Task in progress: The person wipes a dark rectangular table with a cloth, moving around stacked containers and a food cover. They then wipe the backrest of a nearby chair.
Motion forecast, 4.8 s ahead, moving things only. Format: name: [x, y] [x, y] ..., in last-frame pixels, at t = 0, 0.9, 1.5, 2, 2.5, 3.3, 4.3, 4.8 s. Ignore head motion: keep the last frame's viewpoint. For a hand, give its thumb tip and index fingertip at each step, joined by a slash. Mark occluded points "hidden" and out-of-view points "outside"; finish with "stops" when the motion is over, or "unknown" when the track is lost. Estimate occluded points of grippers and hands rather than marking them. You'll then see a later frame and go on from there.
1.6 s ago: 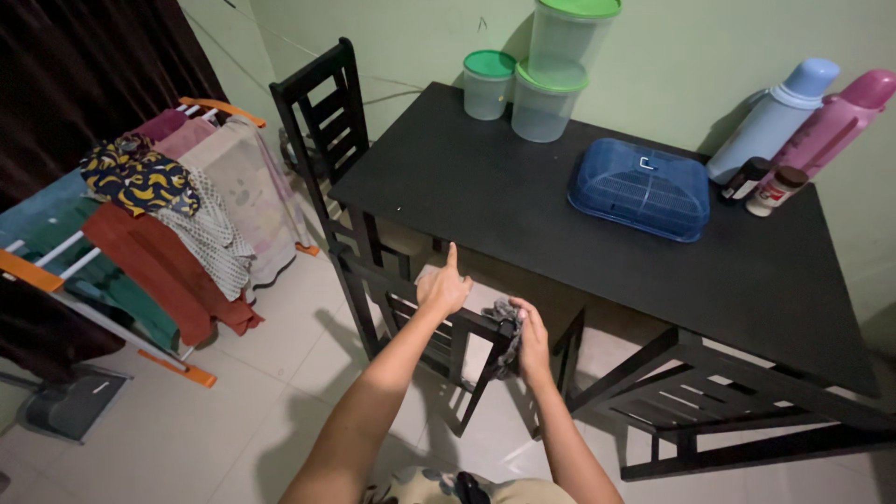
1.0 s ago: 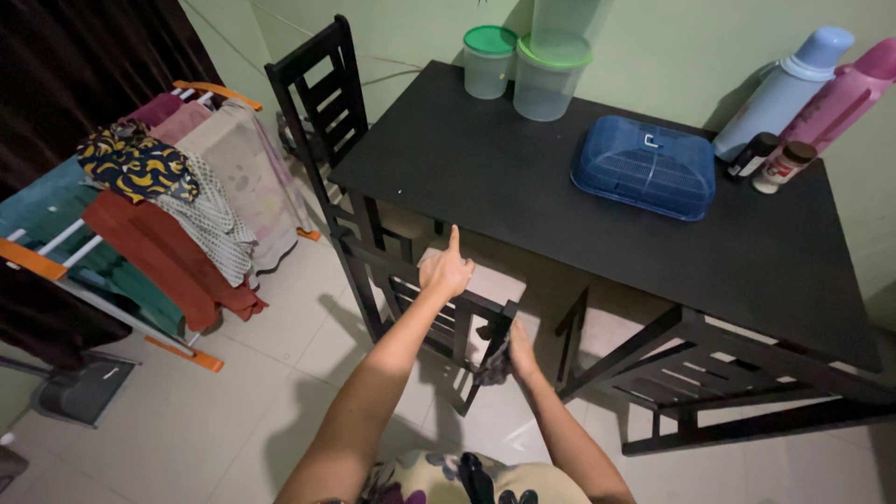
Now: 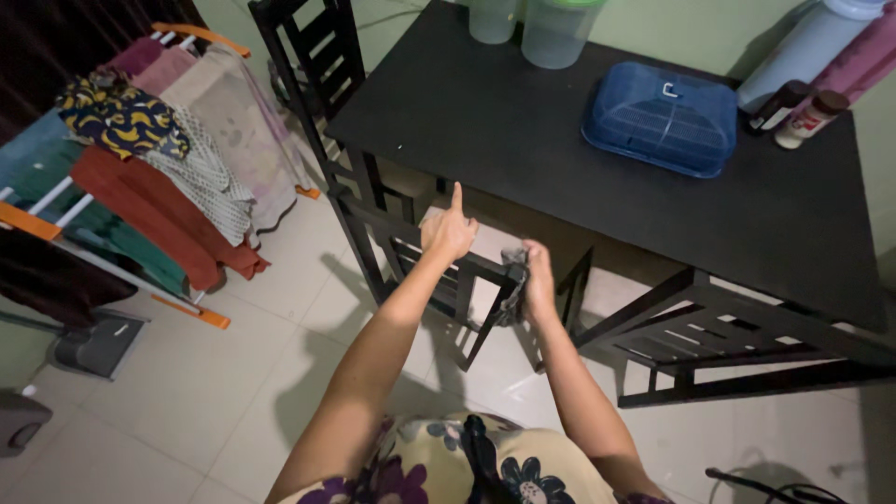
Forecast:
grey cleaning cloth: [512, 284] [514, 295] [521, 285] [510, 309] [524, 244] [495, 228] [401, 226] [394, 219]
left hand: [475, 219]/[453, 178] [478, 223]/[455, 181] [479, 220]/[456, 179] [474, 216]/[451, 176] [474, 219]/[452, 179] [457, 203]/[467, 184] [420, 230]/[412, 216] [399, 213]/[397, 207]
right hand: [535, 250]/[522, 244] [538, 268]/[526, 256] [546, 267]/[528, 255] [524, 274]/[509, 267] [546, 219]/[536, 215] [537, 186]/[504, 184] [459, 175]/[467, 162] [458, 181]/[458, 173]

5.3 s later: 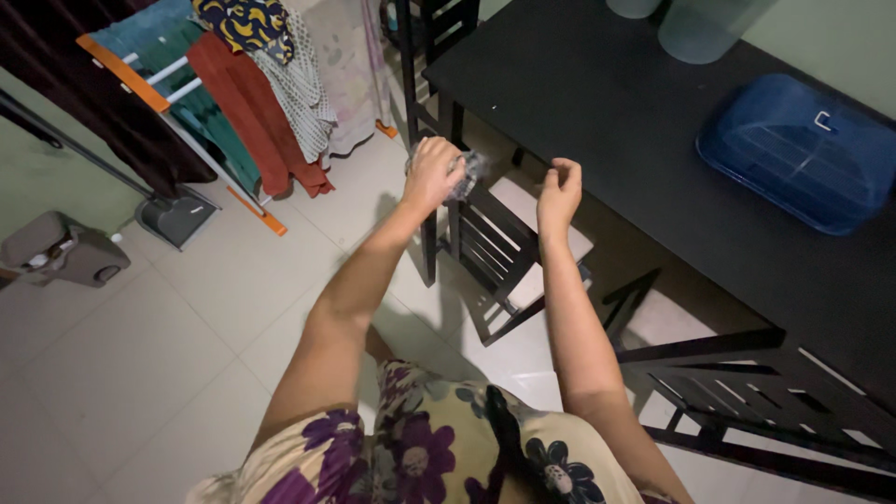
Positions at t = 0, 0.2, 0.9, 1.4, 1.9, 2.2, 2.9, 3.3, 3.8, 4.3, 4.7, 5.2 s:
grey cleaning cloth: [455, 171] [487, 211] [456, 187] [452, 173] [444, 170] [454, 180] [460, 188] [454, 179] [456, 193] [455, 202] stops
left hand: [473, 165]/[467, 163] [529, 227]/[519, 223] [492, 191]/[489, 191] [464, 170]/[458, 169] [468, 160]/[459, 161] [481, 176]/[474, 174] [505, 200]/[499, 194] [502, 187]/[492, 189] [498, 210]/[486, 210] [503, 217]/[497, 216] [479, 194]/[468, 200] [477, 213]/[471, 206]
right hand: [553, 169]/[554, 163] [554, 167]/[555, 160] [555, 168]/[557, 163] [556, 170]/[559, 162] [553, 168]/[554, 161] [550, 165]/[549, 159] [549, 166]/[548, 160] [552, 167]/[551, 160] [553, 187]/[558, 171] [581, 225]/[593, 209] [584, 241]/[595, 220] [583, 236]/[596, 222]

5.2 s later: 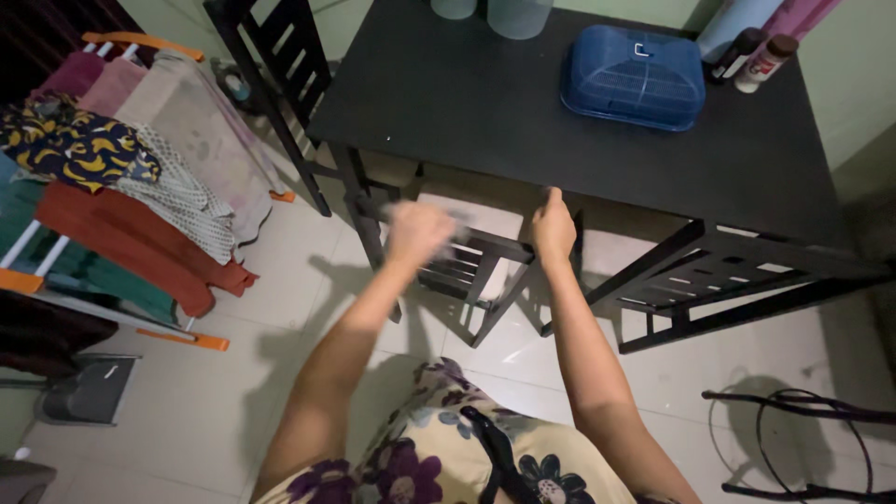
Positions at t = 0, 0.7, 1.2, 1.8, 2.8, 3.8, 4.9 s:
grey cleaning cloth: [424, 230] [393, 216] [401, 217] [381, 211] [469, 235] [418, 231] [431, 242]
left hand: [452, 225]/[442, 222] [441, 217]/[430, 217] [426, 205]/[414, 206] [413, 203]/[406, 207] [483, 230]/[478, 222] [458, 228]/[451, 229] [449, 224]/[440, 218]
right hand: [544, 206]/[547, 189] [540, 202]/[547, 195] [541, 200]/[547, 193] [540, 200]/[547, 197] [548, 201]/[553, 195] [556, 211]/[563, 203] [595, 266]/[607, 249]

